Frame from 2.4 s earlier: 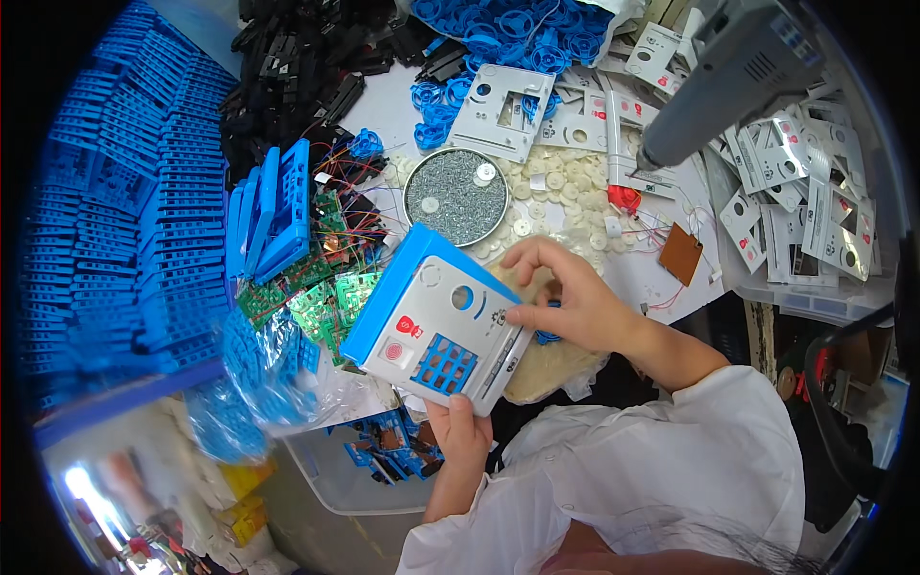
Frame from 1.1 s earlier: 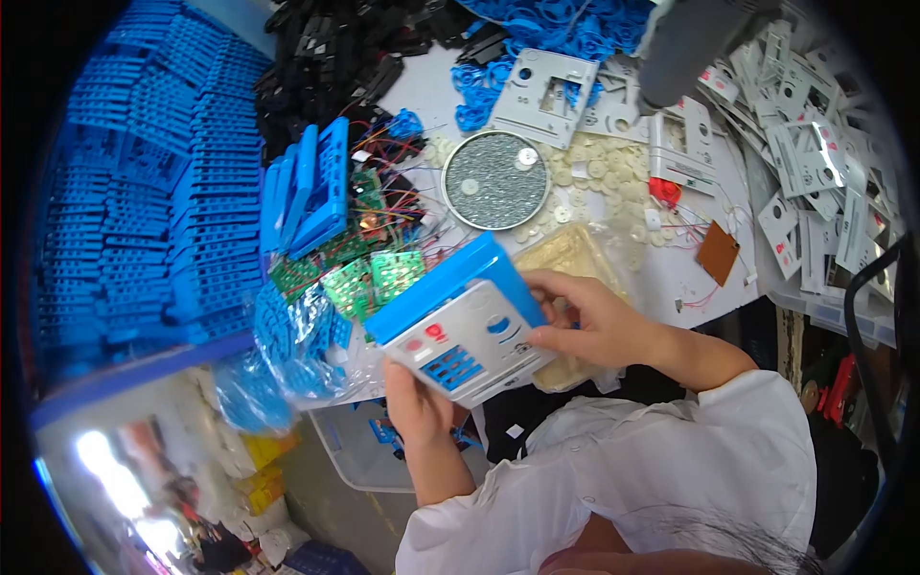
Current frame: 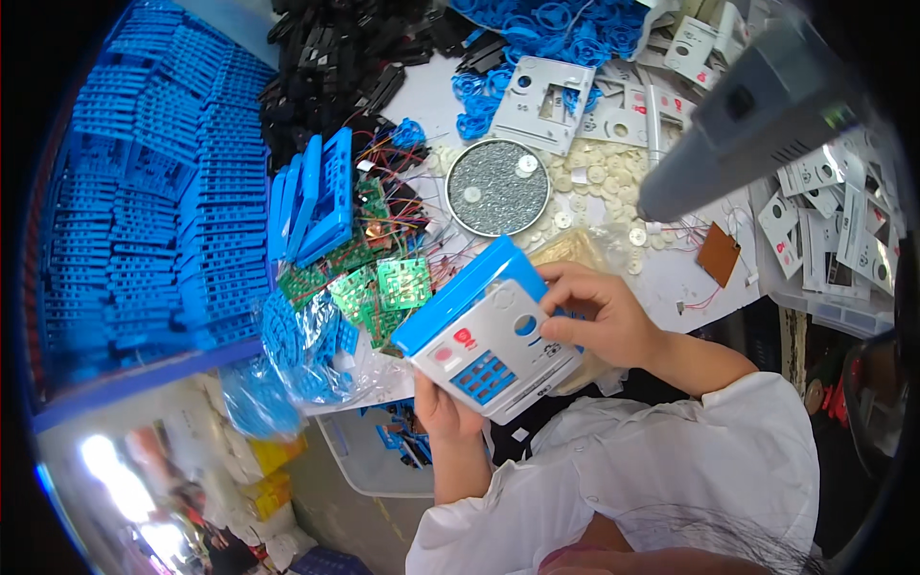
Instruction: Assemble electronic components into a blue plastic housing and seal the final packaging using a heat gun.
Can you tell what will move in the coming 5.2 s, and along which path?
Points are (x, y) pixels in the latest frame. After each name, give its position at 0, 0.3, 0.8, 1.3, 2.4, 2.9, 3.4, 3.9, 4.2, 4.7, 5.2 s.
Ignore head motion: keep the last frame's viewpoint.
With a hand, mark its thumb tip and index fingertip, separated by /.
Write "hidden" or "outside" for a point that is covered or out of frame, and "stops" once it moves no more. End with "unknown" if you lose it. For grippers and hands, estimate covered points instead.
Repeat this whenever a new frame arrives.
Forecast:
blue plastic housing: (471, 309) (491, 320) (481, 343) (480, 343) (488, 326) (488, 341) (462, 292) (475, 311) (470, 324) (463, 332) (463, 334)
white printed faceplate: (496, 349) (489, 361) (476, 379) (476, 380) (519, 338) (536, 333) (495, 326) (472, 362) (469, 376) stops
left hand: (404, 369)/(434, 327) (394, 380)/(417, 338) (386, 387)/(406, 352) (383, 391)/(403, 352) (495, 356)/(481, 348) (475, 357)/(463, 350) (464, 375)/(445, 321) (390, 406)/(410, 345) (384, 400)/(403, 342) (379, 401)/(399, 346) (390, 407)/(390, 366)
right hand: (546, 337)/(540, 321) (542, 359)/(543, 315) (526, 380)/(511, 322) (532, 376)/(514, 330) (531, 398)/(520, 231) (526, 385)/(499, 243) (489, 396)/(498, 250) (528, 372)/(504, 274) (526, 398)/(508, 303) (519, 403)/(503, 304) (527, 383)/(507, 337)

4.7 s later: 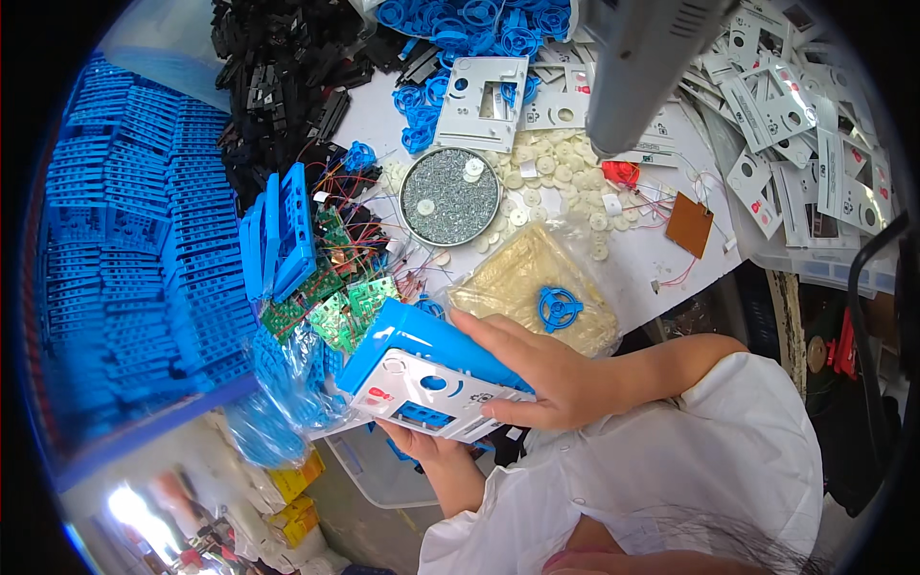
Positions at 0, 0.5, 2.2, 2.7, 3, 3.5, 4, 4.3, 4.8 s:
blue plastic housing: (431, 345) (432, 346) (437, 305) (441, 304) (437, 306) (425, 314) (420, 339) stops
white printed faceplate: (438, 395) (441, 392) (430, 343) (425, 343) (424, 343) (415, 358) (422, 368) (420, 369) (415, 365)
left hand: (367, 420)/(379, 364) (377, 424)/(373, 385) (397, 360)/(396, 339) (398, 359)/(394, 335) (397, 363)/(393, 337) (391, 374)/(381, 348) (430, 372)/(375, 342) (477, 391)/(379, 339) (485, 381)/(364, 350)
right hand: (489, 409)/(456, 315) (495, 388)/(471, 345) (516, 368)/(470, 309) (517, 387)/(466, 318) (515, 386)/(470, 320) (509, 395)/(469, 328) (505, 390)/(461, 346) stops

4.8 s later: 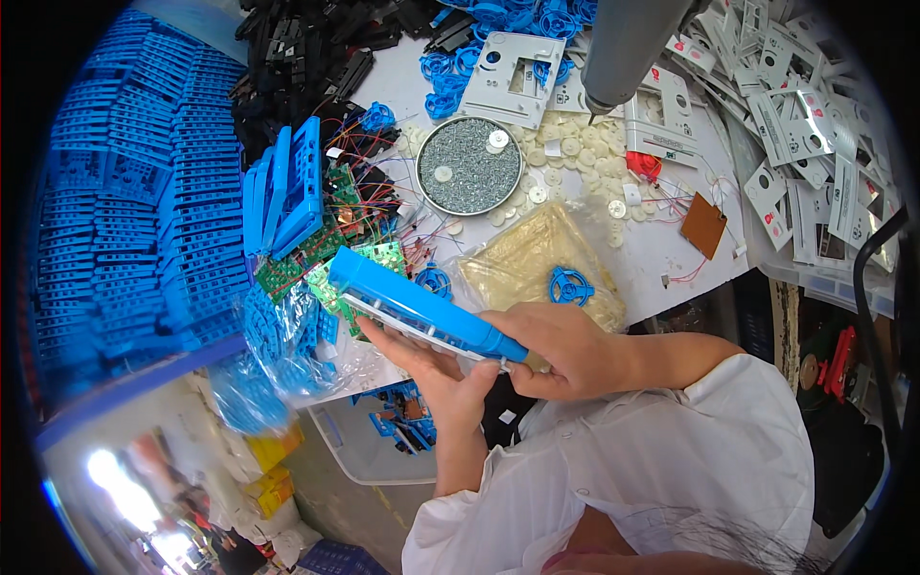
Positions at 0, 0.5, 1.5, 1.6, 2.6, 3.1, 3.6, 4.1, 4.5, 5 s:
blue plastic housing: (425, 306) (430, 360) (543, 289) (543, 289) (535, 277) stops
white printed faceplate: (423, 332) (462, 306) (527, 263) (527, 263) (522, 255) stops
small white plastic gear: hidden hidden hidden hidden (641, 230) (568, 332) (562, 316) (565, 297) stops
left hand: (494, 356)/(364, 316) (425, 345)/(346, 331) (525, 341)/(475, 293) (527, 344)/(478, 296) (535, 338)/(531, 305) (556, 323)/(562, 342) (558, 331)/(559, 324) (560, 340)/(560, 311) (555, 337)/(559, 304) (553, 335)/(559, 304)
right hand: (515, 366)/(476, 322) (532, 327)/(511, 295) (590, 308)/(578, 254) (591, 309)/(579, 257) (622, 233)/(625, 217) (577, 332)/(567, 322) (576, 310)/(583, 306) (575, 300)/(589, 297) (577, 300)/(590, 291) (592, 296)/(599, 287)

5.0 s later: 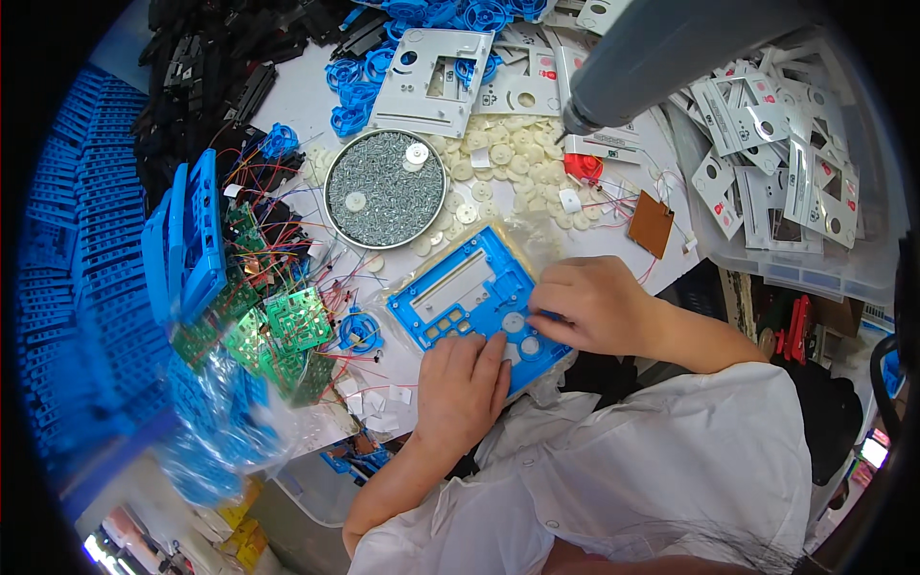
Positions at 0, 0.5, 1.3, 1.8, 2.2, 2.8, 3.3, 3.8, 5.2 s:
gray electric screwdriver: (661, 55) (661, 55) (661, 55) (661, 55) (661, 55) (661, 55) (661, 55) (661, 55) (739, 338)
left hand: (502, 365)/(505, 334) (505, 370)/(508, 329) (492, 366)/(500, 329) (489, 371)/(507, 334) (498, 367)/(507, 333) (502, 366)/(506, 337) (399, 388)/(400, 363) (392, 330)/(388, 323) (519, 348)/(514, 340)
right hand: (540, 320)/(548, 310) (542, 337)/(530, 322) (548, 345)/(520, 319) (552, 354)/(533, 330) (548, 349)/(525, 324) (554, 357)/(524, 327) (560, 335)/(541, 318) (588, 128)/(642, 40) (619, 425)/(607, 380)

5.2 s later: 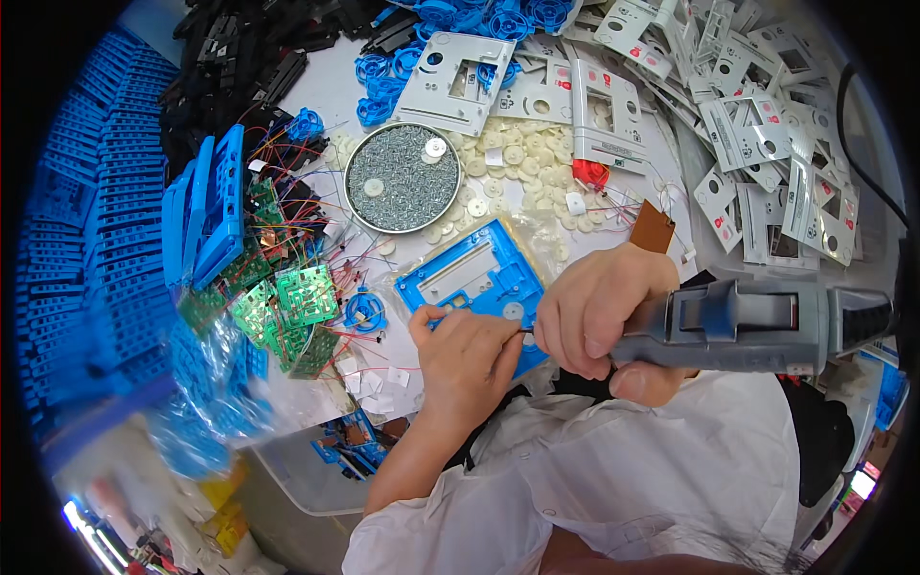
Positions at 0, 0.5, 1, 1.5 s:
gray electric screwdriver: (726, 328) (629, 357) (724, 232) (673, 52)
left hand: (518, 337)/(514, 329) (510, 345)/(505, 325) (414, 362)/(397, 332) (314, 377)/(304, 361)
right hand: (609, 399)/(600, 352) (530, 361)/(540, 344) (671, 295)/(637, 202) (633, 263)/(702, 187)

